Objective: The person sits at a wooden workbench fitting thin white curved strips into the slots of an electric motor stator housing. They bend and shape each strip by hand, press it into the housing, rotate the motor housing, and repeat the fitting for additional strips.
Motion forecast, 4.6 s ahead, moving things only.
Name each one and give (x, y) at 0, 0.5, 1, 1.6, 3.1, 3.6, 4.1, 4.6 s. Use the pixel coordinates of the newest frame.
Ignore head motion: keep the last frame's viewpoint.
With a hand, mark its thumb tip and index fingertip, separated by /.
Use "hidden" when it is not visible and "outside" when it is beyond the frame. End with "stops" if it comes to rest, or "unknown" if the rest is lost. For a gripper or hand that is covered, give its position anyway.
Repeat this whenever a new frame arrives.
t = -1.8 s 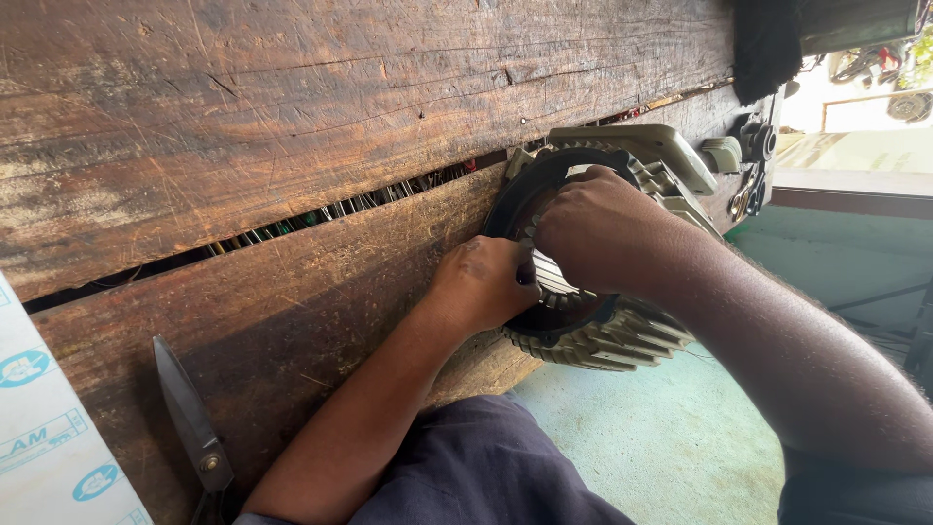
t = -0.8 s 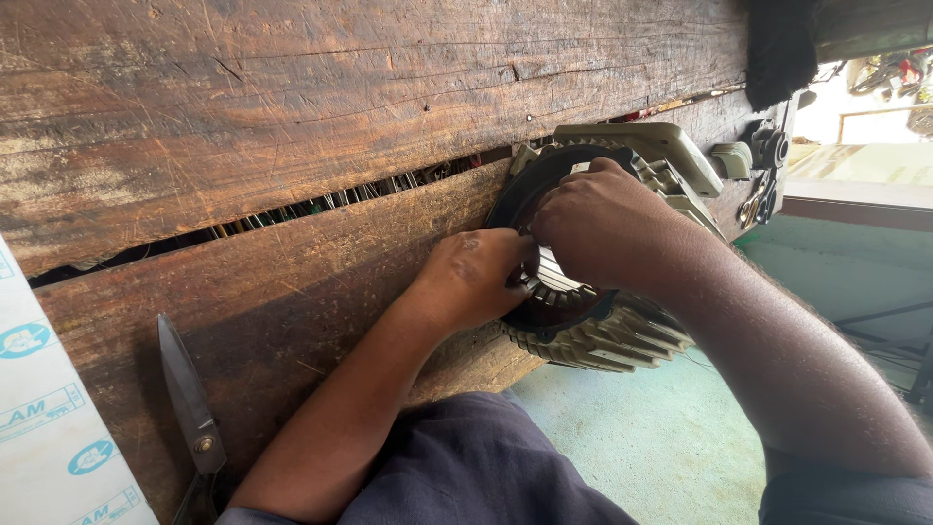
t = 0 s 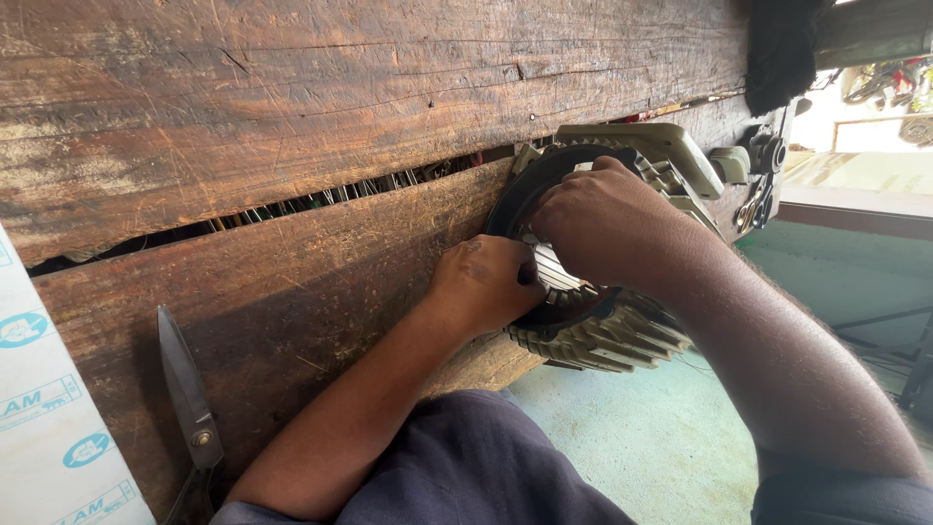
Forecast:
finned motor stator housing: (604, 248) (599, 247) (600, 246) (603, 245) (605, 245) (603, 241) (606, 251) (574, 233)
left hand: (538, 290)/(525, 282) (545, 287)/(523, 281) (527, 284)/(531, 270) (536, 292)/(524, 277) (541, 294)/(530, 281) (532, 287)/(527, 272) (524, 232)/(519, 224) (485, 293)/(465, 262)
right hand: (575, 228)/(548, 237) (579, 229)/(565, 247) (602, 269)/(619, 260) (621, 259)/(625, 252) (630, 274)/(638, 264) (634, 263)/(639, 255) (579, 252)/(593, 229) (637, 169)/(648, 134)

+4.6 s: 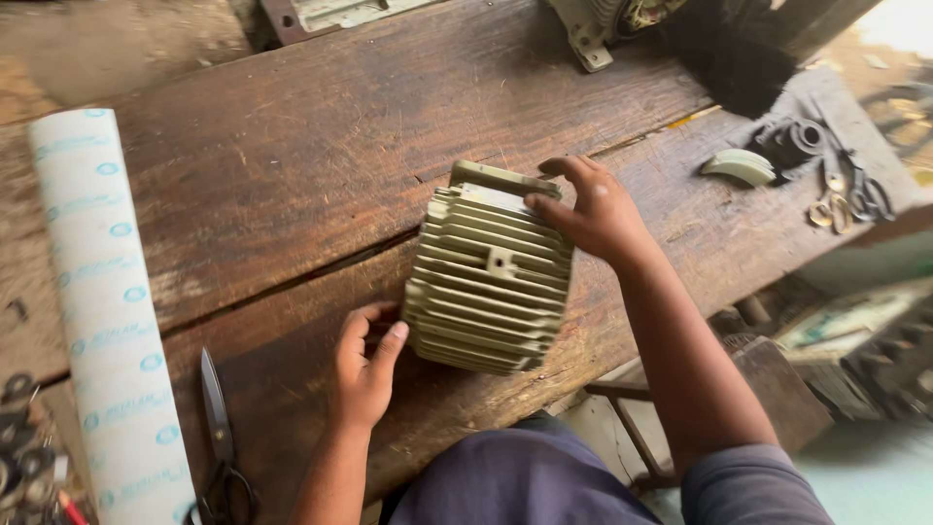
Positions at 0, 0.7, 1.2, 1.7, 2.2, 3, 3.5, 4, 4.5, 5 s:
finned motor stator housing: (490, 270) (420, 289) (446, 238) (428, 259) (403, 315) (452, 256) (437, 260) (418, 284) (402, 308) (418, 304)
left hand: (398, 327)/(396, 312) (368, 249)/(369, 268) (427, 183)/(415, 205) (378, 238)/(378, 236) (304, 372)/(328, 341) (360, 311)/(395, 286) (376, 338)/(395, 290) (395, 370)/(398, 324) (375, 397)/(382, 369) (443, 424)/(384, 397)
right hand: (531, 202)/(543, 175) (503, 200)/(487, 197) (519, 122)/(496, 142) (514, 179)/(517, 180) (476, 374)/(499, 326) (503, 325)/(527, 288) (517, 339)/(508, 271) (519, 364)/(492, 327) (511, 420)/(487, 406) (526, 388)/(500, 370)

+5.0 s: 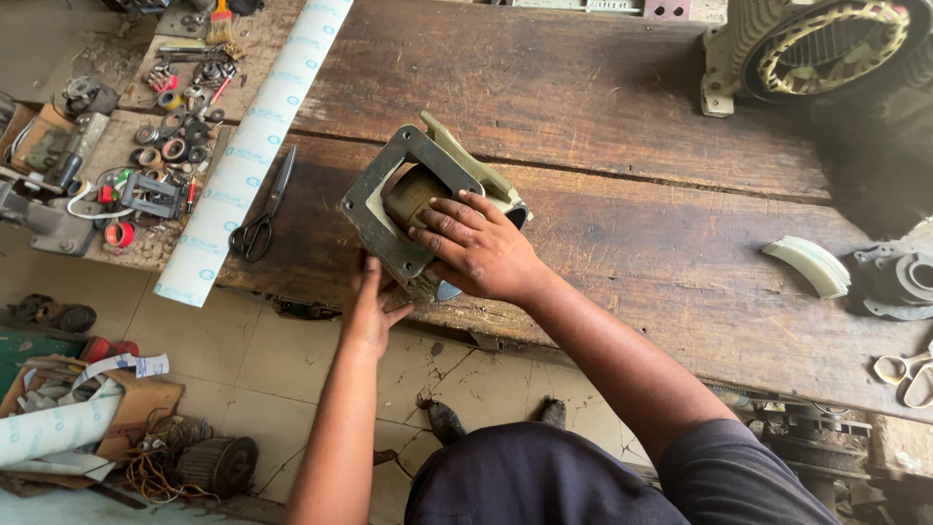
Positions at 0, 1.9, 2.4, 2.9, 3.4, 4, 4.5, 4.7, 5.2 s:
finned motor stator housing: (432, 209) (463, 185) (462, 185) (459, 181) (459, 184) (460, 192) stops
dark metal flanged cover: (897, 281) hidden (587, 346) (367, 278) (381, 277) (398, 276) stops
left hand: (369, 260)/(363, 245) (455, 210)/(432, 174) (450, 216)/(433, 169) (478, 230)/(450, 162) (466, 234)/(451, 170) (379, 329)/(385, 324) (527, 320)/(593, 335) (515, 305)/(612, 317) (552, 329)/(572, 346)

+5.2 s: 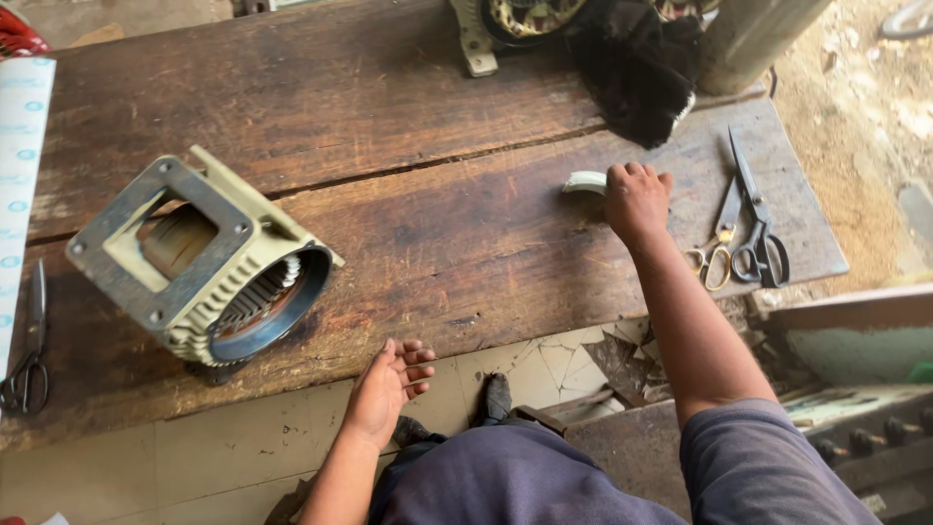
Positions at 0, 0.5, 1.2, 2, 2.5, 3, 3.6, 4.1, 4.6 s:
thin white curved strip: hidden (504, 290) (382, 368) (328, 388) (314, 399) (306, 395) (318, 379) (349, 377) (368, 382)
left hand: (386, 343)/(416, 348) (429, 319)/(451, 324) (386, 374)/(382, 363) (335, 390)/(335, 385) (323, 402)/(322, 398) (315, 399)/(316, 392) (326, 385)/(327, 379) (347, 382)/(347, 373) (367, 388)/(362, 382)
right hand: (601, 180)/(606, 173) (541, 280)/(538, 274) (410, 389)/(384, 361) (331, 421)/(316, 388) (319, 426)/(301, 395) (309, 418)/(291, 390) (323, 406)/(301, 377) (362, 403)/(338, 374) (385, 409)/(361, 378)

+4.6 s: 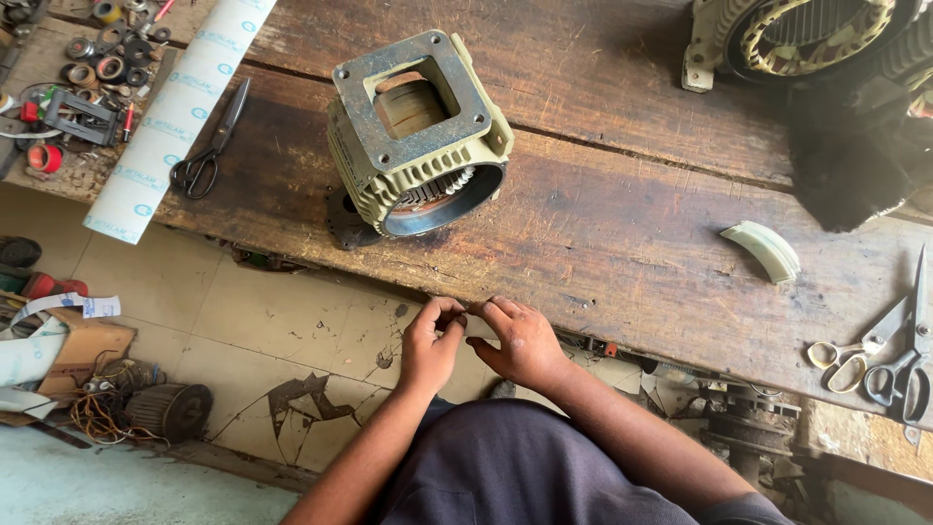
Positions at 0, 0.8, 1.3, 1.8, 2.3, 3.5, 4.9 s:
thin white curved strip: (469, 315) (477, 319) (482, 317) (482, 315) (488, 313) (446, 227) hidden
left hand: (462, 321)/(461, 313) (468, 324)/(471, 315) (468, 316)/(473, 307) (466, 315)/(471, 307) (468, 318)/(471, 305) (417, 302)/(423, 288) (399, 301)/(406, 261)
right hand: (476, 345)/(472, 308) (491, 342)/(483, 311) (492, 339)/(487, 307) (490, 332)/(487, 308) (487, 326)/(486, 302) (440, 230)/(447, 215) (426, 220)/(434, 216)

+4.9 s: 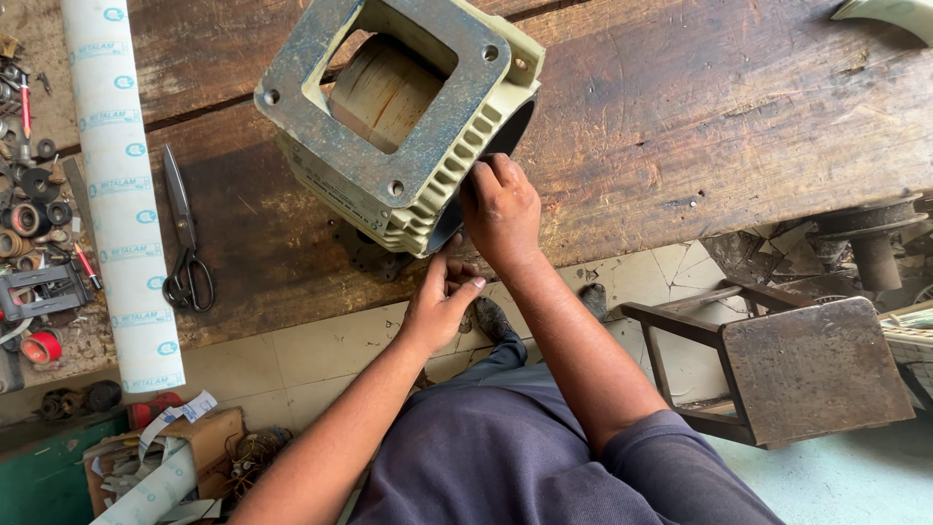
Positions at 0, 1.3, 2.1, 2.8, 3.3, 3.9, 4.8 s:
left hand: (480, 283)/(460, 235) (465, 268)/(461, 239) (461, 267)/(462, 242) (463, 266)/(464, 244) (456, 261)/(454, 243) (452, 256)/(450, 237) (309, 266)/(315, 256)
right hand: (466, 183)/(474, 174) (487, 200)/(494, 184) (485, 200)/(487, 187) (497, 197)/(491, 181) (475, 181)/(479, 161) (462, 171)/(467, 157) (468, 166)/(468, 154)

